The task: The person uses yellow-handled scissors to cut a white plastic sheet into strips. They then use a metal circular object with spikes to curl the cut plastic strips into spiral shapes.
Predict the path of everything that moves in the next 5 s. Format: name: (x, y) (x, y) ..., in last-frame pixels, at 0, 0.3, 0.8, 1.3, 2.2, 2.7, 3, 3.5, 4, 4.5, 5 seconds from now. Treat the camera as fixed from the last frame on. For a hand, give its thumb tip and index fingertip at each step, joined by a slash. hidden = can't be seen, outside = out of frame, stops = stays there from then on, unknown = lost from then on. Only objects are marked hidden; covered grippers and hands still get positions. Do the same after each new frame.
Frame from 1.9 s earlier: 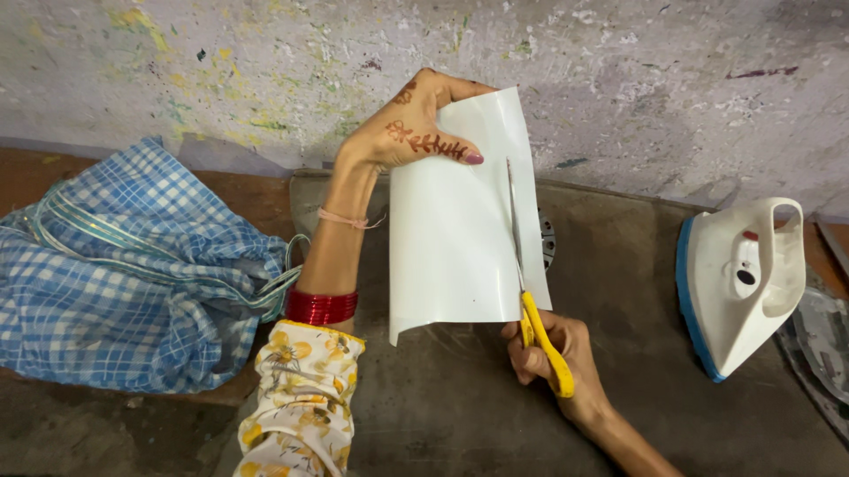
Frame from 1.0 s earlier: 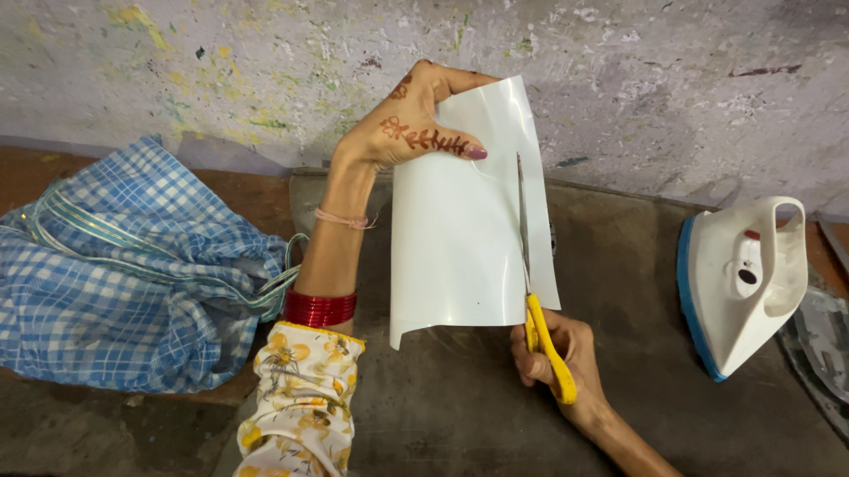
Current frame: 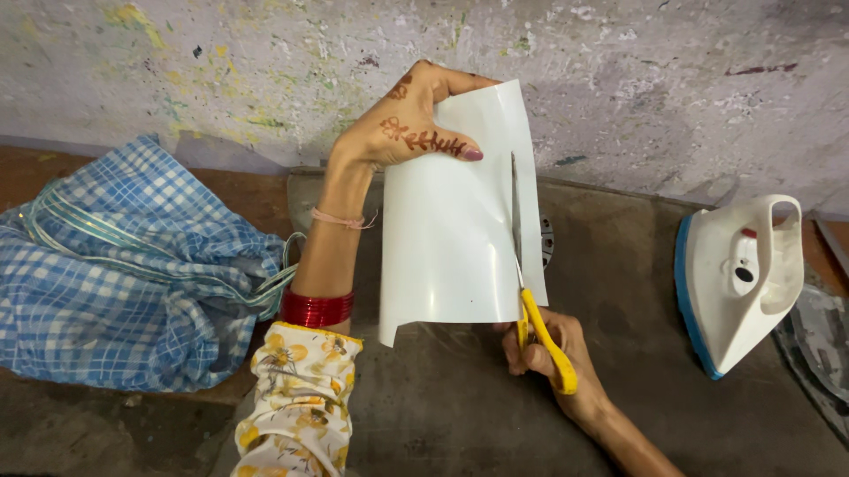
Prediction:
curled white plastic sheet: (458, 219) (448, 211) (431, 202) (435, 210) (436, 212) (435, 213) (433, 211) (435, 215) (438, 213) (433, 192) (434, 198)
small yellow-handled scissors: (527, 293) (527, 305) (630, 278) (603, 275) stops
large yellow-handled shears: hidden hidden hidden hidden hidden (732, 303) (617, 285) (622, 295) (642, 298) (592, 357) (565, 364)
left hand: (482, 165)/(503, 98) (462, 152)/(475, 80) (448, 147)/(458, 86) (456, 155)/(472, 93) (457, 156)/(472, 95) (455, 159)/(471, 99) (456, 157)/(472, 94) (459, 163)/(477, 99) (461, 160)/(479, 100) (445, 130)/(449, 67) (442, 130)/(449, 67)
right hand: (532, 356)/(504, 335) (521, 375)/(507, 337) (608, 346)/(654, 311) (630, 297)/(631, 291) (700, 308)/(701, 299) (692, 314)/(686, 295) (602, 344)/(619, 307) (628, 350)/(649, 324) (652, 355)/(652, 341) (620, 455)/(585, 420) (600, 450)/(580, 417)

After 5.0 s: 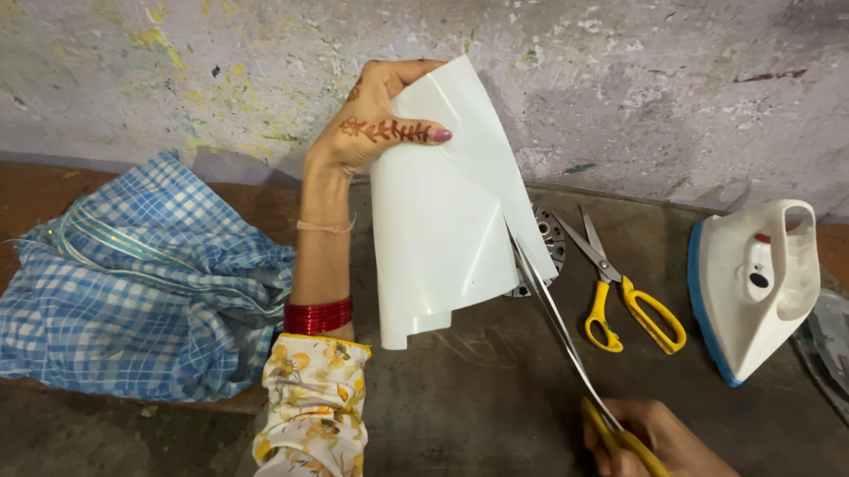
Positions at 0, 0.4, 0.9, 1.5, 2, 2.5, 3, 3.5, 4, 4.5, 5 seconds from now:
curled white plastic sheet: (447, 208) (468, 227) (475, 239) (472, 240) (470, 240) (469, 240) (482, 255) (477, 251) (481, 264) stops
large yellow-handled shears: (578, 371) (565, 348) (554, 326) (549, 328) (547, 329) (546, 330) (553, 323) (550, 319) (552, 316) (558, 306) (556, 303)
left hand: (454, 142)/(460, 81) (491, 169)/(507, 104) (505, 183)/(527, 116) (508, 186)/(534, 107) (507, 187)/(535, 106) (505, 187)/(534, 108) (525, 209)/(562, 131) (519, 206)/(556, 127) (526, 221)/(570, 137) (526, 235)/(580, 149) (533, 235)/(583, 152)
right hand: (616, 458)/(594, 425) (593, 419)/(553, 386) (573, 397)/(534, 370) (557, 402)/(538, 383) (539, 398)/(541, 395) (525, 396)/(536, 393) (540, 396)/(537, 385) (526, 388)/(538, 387) (529, 385)/(537, 383) (534, 377)/(538, 371) (525, 368)/(537, 375)

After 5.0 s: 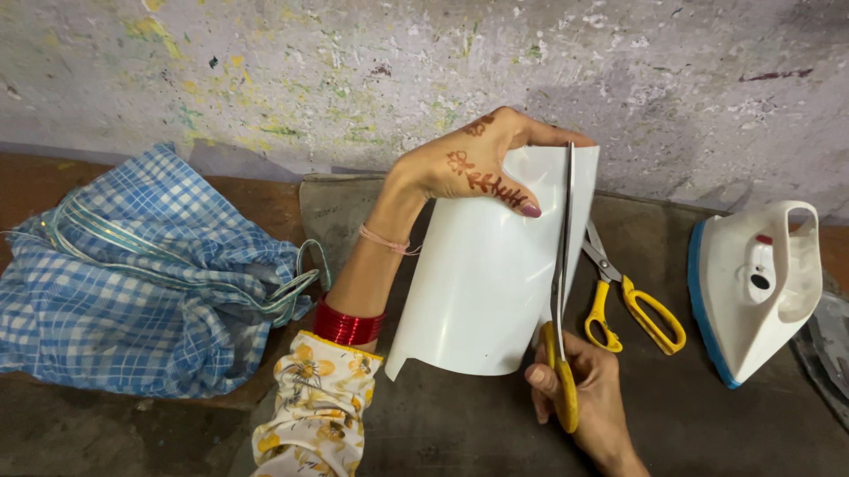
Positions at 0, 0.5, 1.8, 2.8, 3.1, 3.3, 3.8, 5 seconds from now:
curled white plastic sheet: (487, 266) (484, 273) (346, 230) stops
large yellow-handled shears: (558, 302) (559, 296) (661, 269) (658, 274) (659, 282) (611, 294) (592, 331) (573, 284)
white plastic strip: hidden hidden (499, 268) (477, 257) (506, 234) (499, 243) (491, 254) (490, 216)
left hand: (538, 233)/(590, 148) (536, 240)/(579, 175) (344, 127)/(317, 105) (488, 272)/(507, 260) (531, 238)/(532, 232) (532, 224)/(532, 230) (546, 236)/(539, 244) (553, 183)/(544, 185)
right hand: (527, 368)/(538, 374) (528, 367)/(540, 371) (615, 309)/(633, 303) (612, 311)/(630, 304) (595, 337)/(621, 318) (570, 366)/(596, 331) (575, 419)/(572, 383) (578, 356)/(548, 330)

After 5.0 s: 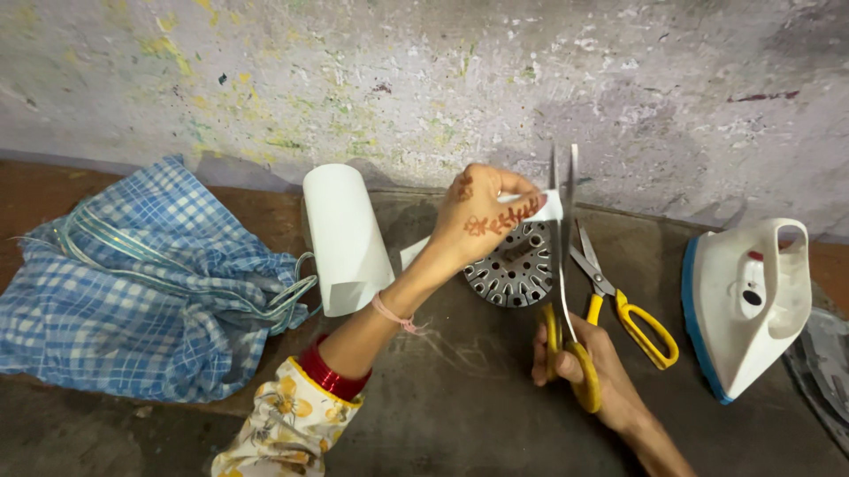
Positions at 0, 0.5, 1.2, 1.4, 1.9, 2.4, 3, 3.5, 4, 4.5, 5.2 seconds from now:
large yellow-handled shears: (562, 294) (555, 313) (547, 322) (547, 327) (554, 341) (565, 351) (609, 334) (653, 314) (667, 315) (661, 348) (661, 348)
white plastic strip: (484, 228) (493, 227) (505, 237) (507, 239) (513, 249) (522, 258) (512, 244) (483, 275) (475, 260) (469, 269) (464, 306)
left hand: (543, 197)/(535, 199) (526, 209)/(524, 216) (538, 222)/(533, 231) (538, 226)/(534, 235) (551, 240)/(544, 248) (565, 252)/(557, 254) (547, 235)/(545, 235) (549, 264)/(559, 257) (540, 237)/(540, 246) (546, 257)/(534, 260) (514, 269)/(511, 227)
right hand: (566, 363)/(540, 340) (546, 374)/(541, 362) (546, 384)/(534, 368) (546, 389)/(536, 376) (539, 403)/(539, 396) (538, 413)/(543, 410) (563, 379)/(581, 376) (641, 361)/(676, 360) (679, 370)/(694, 352) (647, 316)/(657, 302) (545, 297)/(542, 290)

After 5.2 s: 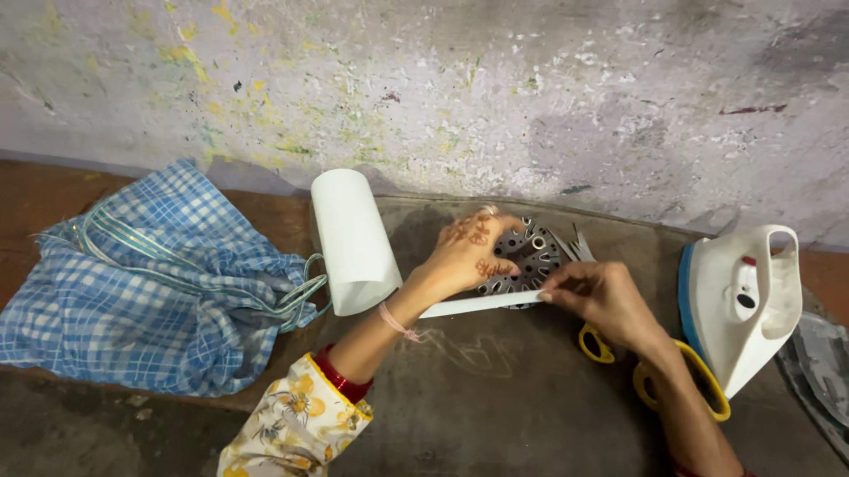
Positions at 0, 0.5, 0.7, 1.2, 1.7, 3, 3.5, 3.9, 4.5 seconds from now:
white plastic strip: (471, 305) (470, 303) (469, 299) (470, 300) (468, 305) (467, 283) (457, 283) (456, 272) (457, 276)
left hand: (519, 268)/(516, 229) (522, 231)/(511, 222) (510, 219)/(501, 224) (515, 223)/(501, 233) (521, 233)/(503, 235) (519, 281)/(505, 274) (515, 273)/(508, 273) (519, 264)/(512, 259) (520, 265)/(506, 268)
right hand: (548, 295)/(546, 289) (540, 300)/(539, 296) (539, 291)/(539, 286) (538, 291)/(541, 287) (540, 294)/(541, 291) (542, 277)/(542, 273) (537, 272)/(536, 266) (541, 263)/(538, 255) (541, 265)/(537, 253)

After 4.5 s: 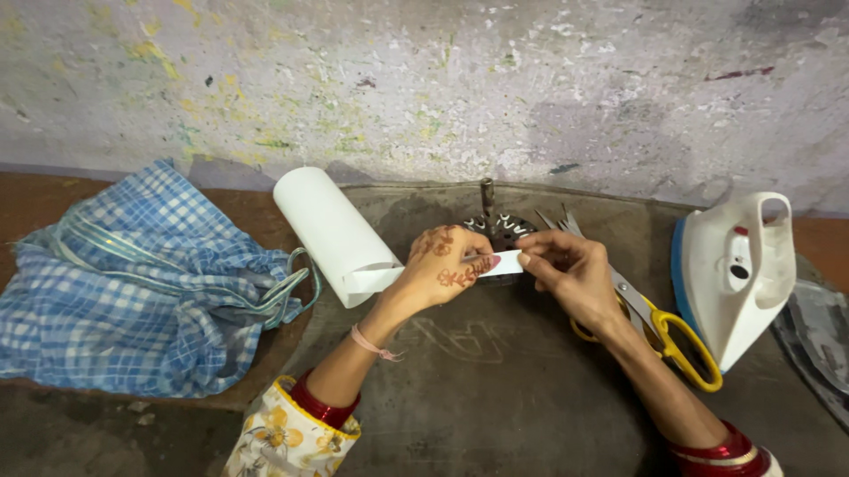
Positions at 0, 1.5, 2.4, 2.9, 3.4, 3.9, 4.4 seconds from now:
white plastic strip: (438, 272) (440, 297) (441, 293) (439, 293) (441, 277) (438, 285) (436, 288)
left hand: (500, 259)/(487, 262) (499, 288)/(476, 265) (491, 285)/(482, 256) (488, 288)/(474, 264) (493, 275)/(489, 266) (501, 284)/(487, 273) (501, 280)/(475, 273)
right hand: (524, 256)/(519, 245) (512, 287)/(516, 270) (515, 288)/(532, 280) (512, 302)/(524, 274) (523, 284)/(536, 287) (526, 285)/(534, 284) (525, 282)/(531, 281)

